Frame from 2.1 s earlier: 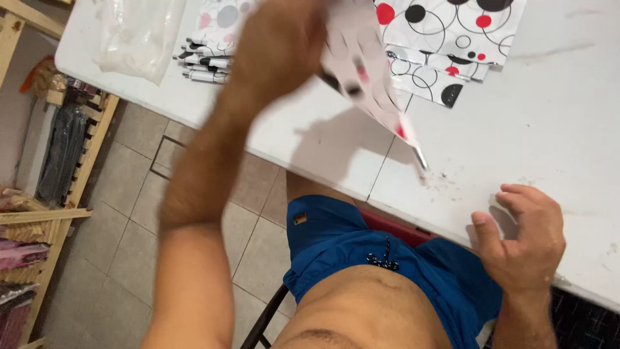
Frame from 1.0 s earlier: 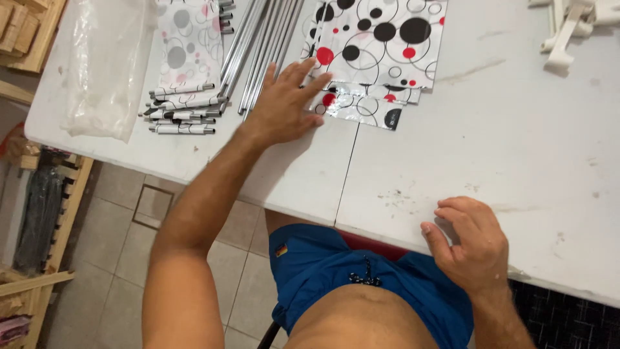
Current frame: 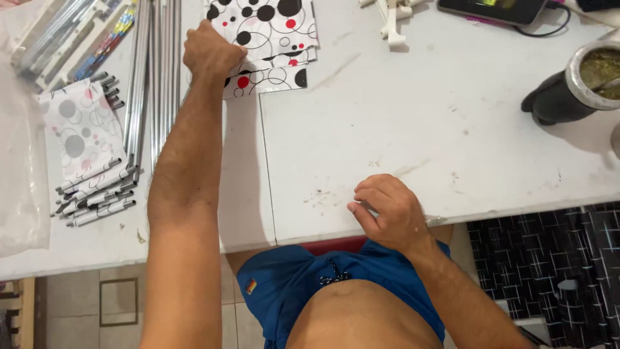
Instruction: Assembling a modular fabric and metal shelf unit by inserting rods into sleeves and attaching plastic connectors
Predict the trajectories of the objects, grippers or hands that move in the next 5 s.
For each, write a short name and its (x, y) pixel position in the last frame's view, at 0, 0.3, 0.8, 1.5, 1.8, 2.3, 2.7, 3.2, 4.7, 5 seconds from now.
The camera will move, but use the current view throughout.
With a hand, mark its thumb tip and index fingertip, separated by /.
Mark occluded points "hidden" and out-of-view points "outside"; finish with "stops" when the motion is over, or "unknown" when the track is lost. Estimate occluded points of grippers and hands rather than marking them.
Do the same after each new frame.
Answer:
white fabric panel with black and red circles: (263, 24) (263, 23) (270, 96) (306, 177) (307, 177) (307, 177) (307, 177) (303, 176) (287, 169) (288, 169)
silver metal rod: hidden hidden hidden (160, 92) (163, 88) (176, 92) (383, 161) (441, 114) (481, 199) (478, 206)
silver metal rod: hidden hidden hidden (169, 91) (172, 87) (184, 90) (387, 163) (475, 118) (492, 199) (488, 207)
left hand: (248, 50)/(214, 38) (227, 53)/(215, 38) (194, 123)/(200, 115) (177, 133)/(164, 138) (183, 130)/(165, 132) (175, 135)/(174, 143) (323, 241)/(321, 244) (371, 144)/(363, 127) (376, 152)/(385, 129) (381, 159)/(388, 137)
right hand: (351, 201)/(359, 202) (352, 202)/(359, 203) (364, 204)/(370, 193) (362, 235)/(359, 195) (361, 232)/(359, 194) (361, 234)/(359, 193) (388, 190)/(372, 149) (486, 191)/(479, 181) (528, 229)/(527, 222) (524, 241)/(528, 231)

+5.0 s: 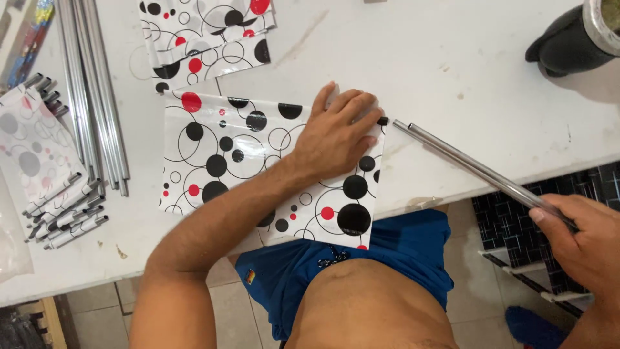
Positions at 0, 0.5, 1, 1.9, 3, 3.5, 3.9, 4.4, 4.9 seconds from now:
white fabric panel with black and red circles: (271, 163) (272, 161) (271, 162) (229, 181) (292, 147) (297, 146) (297, 145) (301, 146) (293, 136)
silver metal rod: (484, 175) (481, 174) (472, 171) (405, 113) (342, 53) (328, 62) (317, 68) (306, 75) (287, 75)
silver metal rod: (496, 175) (494, 174) (484, 176) (405, 123) (380, 41) (375, 38) (371, 36) (366, 34) (358, 45)
left hand: (373, 140)/(378, 115) (373, 139)/(378, 117) (365, 131)/(377, 121) (288, 123)/(284, 129) (308, 71)/(308, 75) (173, 131)/(154, 123) (170, 141)/(155, 133) (176, 141)/(147, 124) (179, 139)/(151, 115)
right hand: (537, 210)/(540, 198) (536, 207)/(536, 197) (525, 197)/(523, 190) (422, 117)/(416, 111) (395, 35)/(383, 26) unknown

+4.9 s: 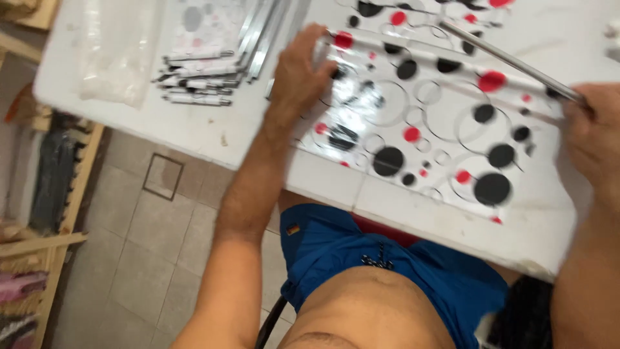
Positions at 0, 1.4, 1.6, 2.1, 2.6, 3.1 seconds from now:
white fabric panel with black and red circles: (417, 124) (374, 128) (373, 127) (385, 125) (378, 130) (386, 127)
silver metal rod: (450, 66) (403, 71) stops
silver metal rod: (542, 78) (561, 271) (559, 266) (516, 202) (444, 206) (420, 191)
left hand: (331, 63)/(325, 28) (472, 205)/(477, 203) (472, 204)/(478, 203) (493, 200)/(498, 191) (429, 203)/(436, 199) (441, 199)/(443, 196)
right hand: (570, 105)/(567, 107) outside outside (509, 198)/(506, 190) (534, 244)/(579, 222) (485, 237)/(504, 211)

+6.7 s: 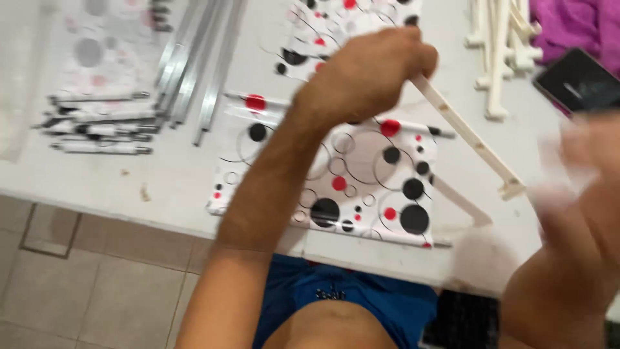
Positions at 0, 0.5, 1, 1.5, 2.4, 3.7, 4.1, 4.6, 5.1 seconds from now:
white fabric panel with black and red circles: (329, 173) (329, 173) (333, 152) (340, 145) (335, 143) (339, 150) (349, 152) (355, 147) (339, 149)
silver metal rod: (344, 116) (344, 116) (338, 92) (348, 89) (342, 86) (356, 99) stops
silver metal rod: (334, 231) (334, 231) (352, 216) (354, 210) (349, 206) (340, 206) (348, 210) (351, 205) (329, 206)
white plastic connector bar: (460, 126) (474, 148) (469, 149) (467, 162) (455, 163) (460, 168) (465, 170) (469, 169) (453, 174)
left hand: (401, 68)/(413, 89) (398, 114)/(401, 108) (406, 101)/(406, 99) (411, 91)/(409, 98) (409, 87)/(410, 100) (442, 227)/(436, 220) (458, 232)/(455, 219) (460, 233)/(453, 226) (437, 232)/(433, 229)
right hand: (538, 199)/(568, 149) (484, 126)/(491, 81) (491, 113)/(499, 78) (475, 131)/(487, 82) (459, 127)/(484, 83) (472, 200)/(479, 173) (477, 204)/(483, 181) (480, 204)/(489, 190) (470, 218)/(483, 211)

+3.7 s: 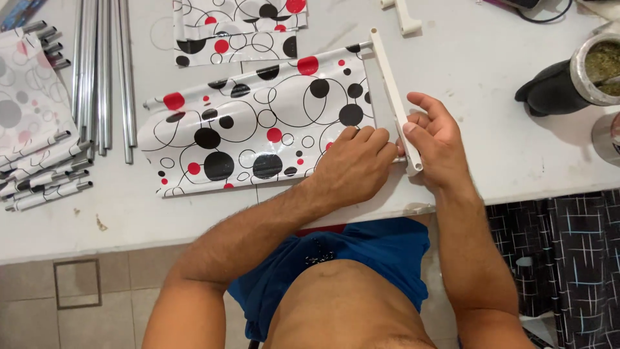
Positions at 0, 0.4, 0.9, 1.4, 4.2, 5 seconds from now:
silver metal rod: (283, 177) (284, 178) (284, 173) (271, 181) stops
white plastic connector bar: (395, 99) (399, 99) (401, 96) (384, 108) stops
black mate cup with metal straw: (573, 80) (573, 80) (573, 80) (573, 80) (537, 190) (618, 77)
left hand: (385, 163)/(381, 158) (393, 163)/(392, 152) (395, 164)/(391, 158) (381, 170)/(378, 169) (402, 258)/(407, 263) (400, 259)/(408, 264)
right hand: (407, 127)/(409, 98) (411, 130)/(413, 104) (413, 128)/(420, 111) (414, 145)/(424, 134) outside/(539, 123) (579, 86)/outside

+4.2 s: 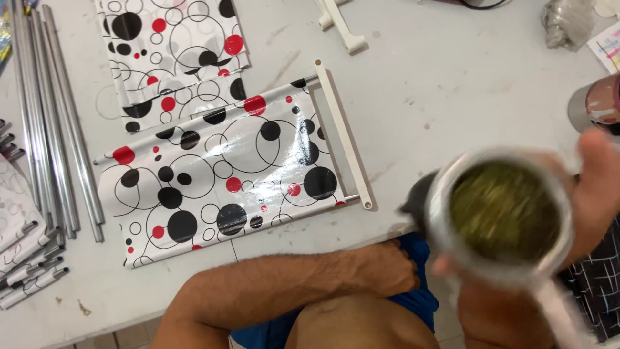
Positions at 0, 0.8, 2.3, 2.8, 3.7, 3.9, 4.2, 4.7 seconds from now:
white fabric panel with black and red circles: (221, 173) (221, 173) (140, 80) (246, 72) (237, 77) (263, 116) (247, 181) (247, 174)
silver metal rod: (207, 118) (207, 118) (277, 5) (345, 38) (334, 64) (337, 146) (263, 242) (259, 233)
silver metal rod: (244, 233) (244, 233) (26, 149) (124, 95) (109, 103) (148, 72) (238, 123) (228, 117)
white plastic connector bar: (343, 134) (343, 134) (264, 186) (260, 149) (233, 183) (172, 271) (113, 241) (108, 223)
white plastic connector bar: (339, 21) (339, 21) (339, 21) (339, 21) (339, 21) (339, 21) (339, 21) (324, 18)
black mate cup with metal straw: (494, 218) (571, 55) (518, 130) stops
left hand: (393, 281)/(400, 284) (393, 280)/(403, 282) (168, 209)/(146, 181) (187, 161)/(178, 144) (144, 154)/(140, 137) (109, 159)/(121, 169) (136, 151)/(160, 141) (257, 144)/(264, 126)
right hand: (582, 164)/(473, 155) (534, 71)/(618, 41) (293, 91)/(294, 88) (317, 90)/(320, 85) (303, 128)/(309, 110) (310, 222)/(308, 183) (346, 303)/(320, 261) (332, 49)/(340, 14)

